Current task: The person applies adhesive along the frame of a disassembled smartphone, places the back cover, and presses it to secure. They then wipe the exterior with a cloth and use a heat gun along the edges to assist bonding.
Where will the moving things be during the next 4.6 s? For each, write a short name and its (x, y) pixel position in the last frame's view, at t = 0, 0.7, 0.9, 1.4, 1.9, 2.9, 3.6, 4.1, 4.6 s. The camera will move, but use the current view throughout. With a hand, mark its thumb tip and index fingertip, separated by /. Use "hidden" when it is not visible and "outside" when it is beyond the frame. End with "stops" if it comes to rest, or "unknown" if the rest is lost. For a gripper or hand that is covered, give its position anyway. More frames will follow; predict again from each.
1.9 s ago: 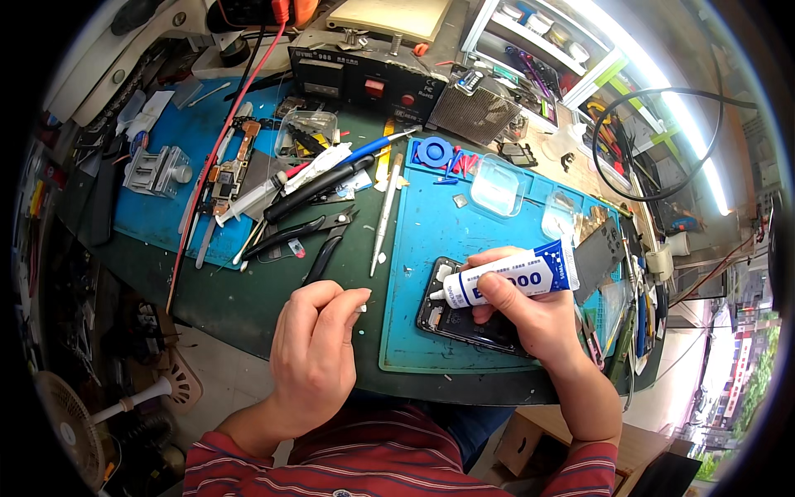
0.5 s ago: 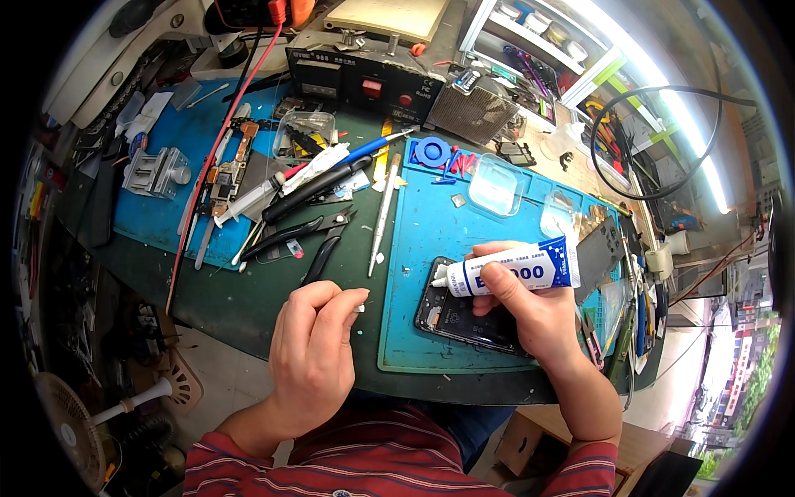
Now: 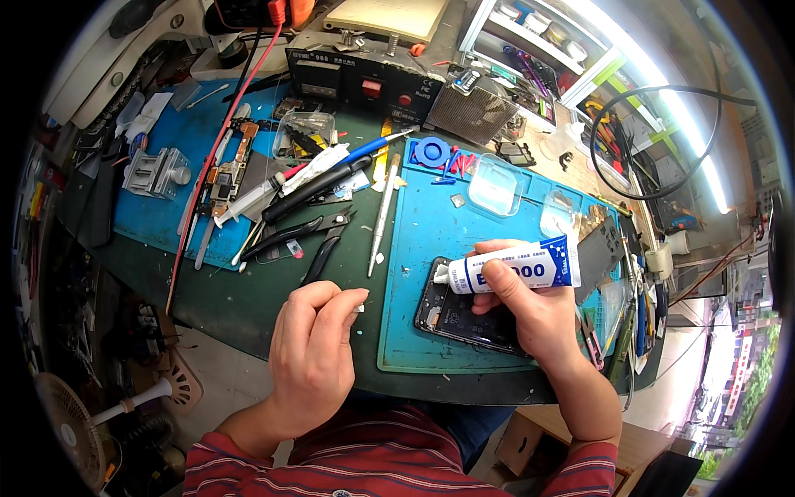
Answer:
white and blue glue tube: (512, 268) (514, 265) (515, 265) (516, 262) (516, 259) (519, 252) (519, 231) (518, 231) (524, 233)
right hand: (489, 267)/(481, 250) (494, 260)/(485, 242) (495, 258)/(485, 241) (497, 256)/(486, 238) (498, 253)/(488, 233) (501, 244)/(491, 229) (498, 220)/(489, 221) (499, 224)/(487, 221) (504, 226)/(494, 228)

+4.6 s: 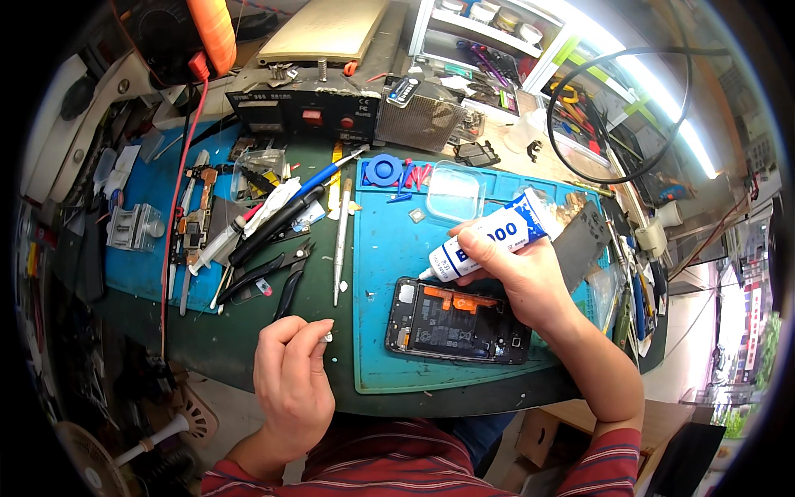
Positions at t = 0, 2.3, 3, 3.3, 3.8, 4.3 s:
white and blue glue tube: (489, 239) (513, 248) (520, 250) (524, 250) (528, 252) (533, 255)
right hand: (465, 236)/(459, 237) (496, 243)/(484, 240) (501, 246)/(494, 244) (506, 248)/(499, 243) (510, 252)/(509, 241) (514, 254)/(513, 241)

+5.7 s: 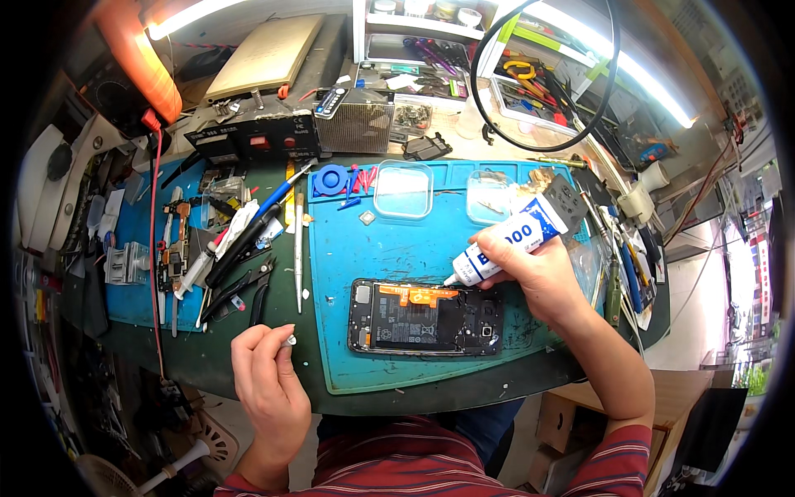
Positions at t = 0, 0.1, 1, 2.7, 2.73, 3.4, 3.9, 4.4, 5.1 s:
white and blue glue tube: (507, 242) (509, 244) (513, 243) (522, 246) (523, 246) (529, 247) (536, 248) stops
right hand: (484, 243)/(487, 229) (486, 242)/(488, 230) (489, 242)/(492, 232) (499, 246)/(500, 234) (499, 246)/(500, 233) (508, 246)/(506, 236) (516, 245)/(514, 238) (522, 246)/(522, 240) (515, 248)/(516, 242)

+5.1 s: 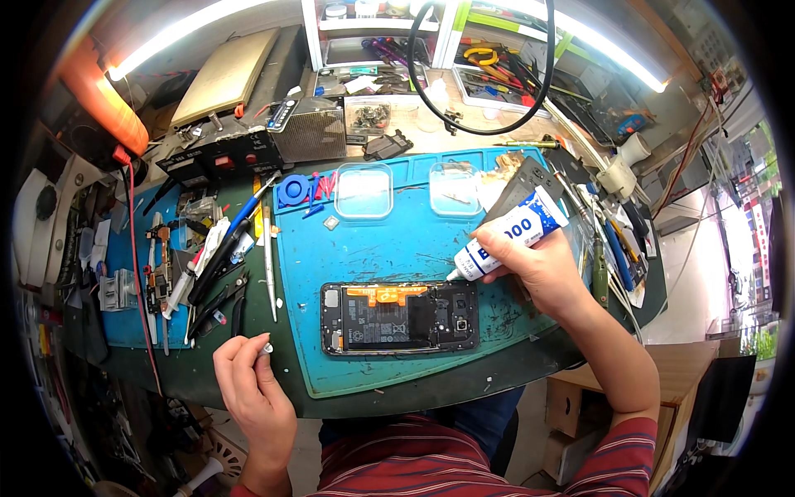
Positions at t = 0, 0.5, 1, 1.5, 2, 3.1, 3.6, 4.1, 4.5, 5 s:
white and blue glue tube: (508, 236) (516, 237) (522, 238) (530, 240) (535, 244) (540, 267) (540, 276) (540, 284) (541, 290) (539, 296)
right hand: (483, 237)/(485, 231) (491, 238)/(494, 230) (500, 238)/(499, 231) (507, 239)/(507, 235) (513, 244)/(514, 242) (516, 268)/(515, 260) (518, 278)/(514, 270) (517, 288)/(513, 279) (517, 294)/(513, 284) (516, 299)/(512, 291)

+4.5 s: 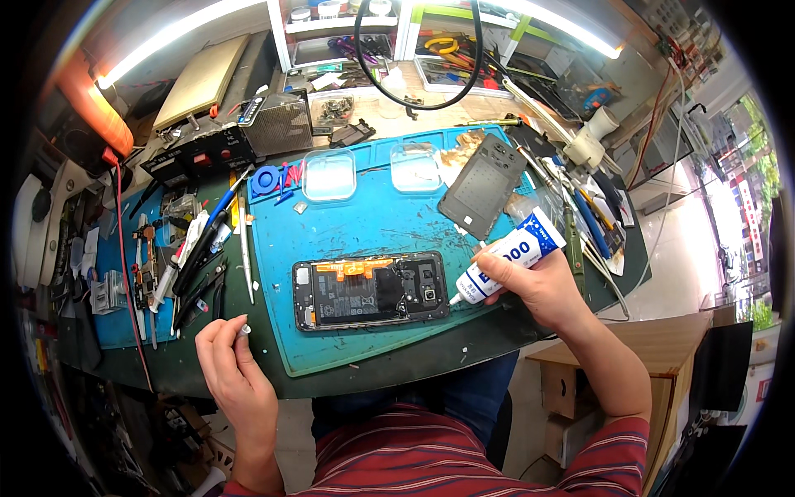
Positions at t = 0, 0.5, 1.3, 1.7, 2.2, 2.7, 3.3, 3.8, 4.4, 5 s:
white and blue glue tube: (508, 257) (507, 263) (447, 387) (357, 390) (359, 390) (360, 392) (361, 391) (368, 391) (376, 390) (386, 389)
small white glue cap: (246, 329) (245, 329) (253, 334) (267, 347) (265, 350) (265, 349) (263, 346) stops
right hand: (483, 261)/(481, 254) (482, 266)/(480, 261) (414, 410)/(418, 364) (350, 382)/(339, 360) (353, 383)/(343, 362) stops

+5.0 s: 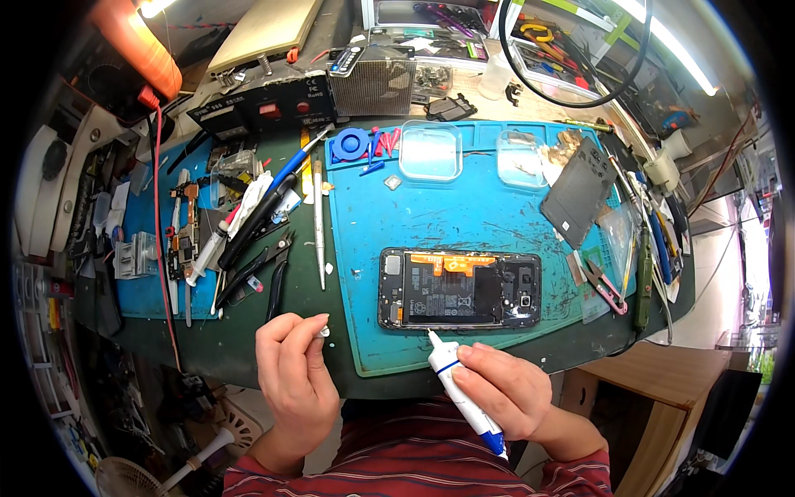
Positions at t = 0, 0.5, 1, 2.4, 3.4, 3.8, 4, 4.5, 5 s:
white and blue glue tube: (466, 395) (476, 394) (485, 392) (499, 390) (510, 389) (514, 388) (520, 388) (528, 386) (534, 385)
right hand: (457, 383)/(459, 366) (467, 382)/(469, 366) (476, 381)/(480, 365) (487, 381)/(494, 363) (497, 381)/(506, 363) (503, 381)/(510, 363) (507, 381)/(515, 361) (515, 380)/(525, 359) (520, 380)/(531, 359)

